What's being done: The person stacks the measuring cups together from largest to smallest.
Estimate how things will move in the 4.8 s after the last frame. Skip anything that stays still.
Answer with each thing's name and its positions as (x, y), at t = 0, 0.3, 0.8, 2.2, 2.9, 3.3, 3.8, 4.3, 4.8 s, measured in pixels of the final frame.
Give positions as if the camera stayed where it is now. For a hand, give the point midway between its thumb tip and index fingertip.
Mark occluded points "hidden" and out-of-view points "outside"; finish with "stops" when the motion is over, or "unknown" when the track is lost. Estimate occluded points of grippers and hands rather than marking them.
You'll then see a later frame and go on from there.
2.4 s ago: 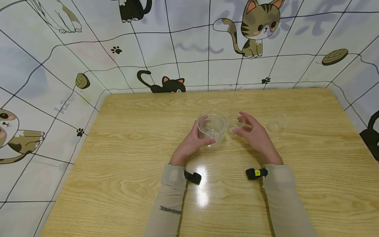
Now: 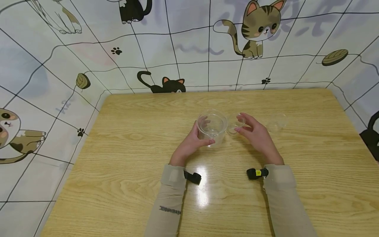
clear plastic measuring cup: (236, 124) (236, 124) (237, 124) (238, 121) (239, 121) (238, 121) (238, 119) (240, 118) (241, 116)

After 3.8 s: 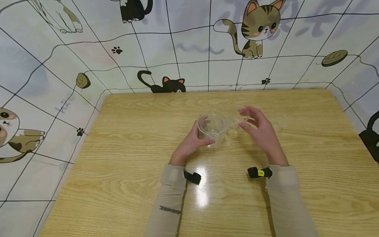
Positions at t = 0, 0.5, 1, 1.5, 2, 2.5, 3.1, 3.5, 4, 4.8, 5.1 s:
clear plastic measuring cup: (239, 118) (240, 117) (241, 115) (243, 113) (242, 113) (237, 114) (235, 114) (234, 114) (231, 115) (226, 116) (224, 115)
right hand: (244, 115) (247, 113) (248, 112) (250, 111) (249, 111) (244, 112) (241, 112) (240, 112) (237, 113) (234, 114) (232, 115)

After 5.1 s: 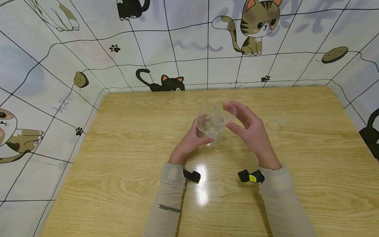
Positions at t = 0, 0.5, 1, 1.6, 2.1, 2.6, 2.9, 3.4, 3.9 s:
clear plastic measuring cup: (223, 114) (222, 114) (221, 115) (219, 117) (219, 117) (218, 117) (217, 117) (216, 119) (214, 120)
right hand: (231, 113) (229, 114) (229, 114) (226, 115) (226, 115) (225, 116) (223, 116) (222, 117) (220, 119)

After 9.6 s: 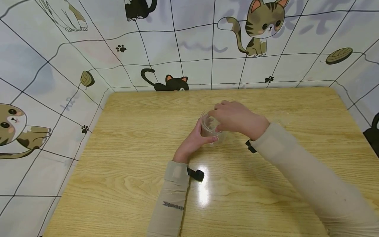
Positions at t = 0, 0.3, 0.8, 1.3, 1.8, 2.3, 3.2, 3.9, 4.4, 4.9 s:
right hand: (216, 125) (216, 125) (217, 125) (217, 123) (217, 124) (217, 124) (216, 122) (214, 118) stops

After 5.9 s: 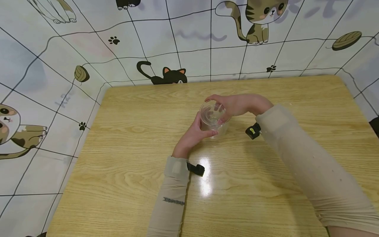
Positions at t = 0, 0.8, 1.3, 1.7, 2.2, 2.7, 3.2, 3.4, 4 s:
right hand: (214, 112) (215, 110) (214, 108) (219, 105) (227, 95) (240, 96) (249, 100) (253, 101) (270, 100)

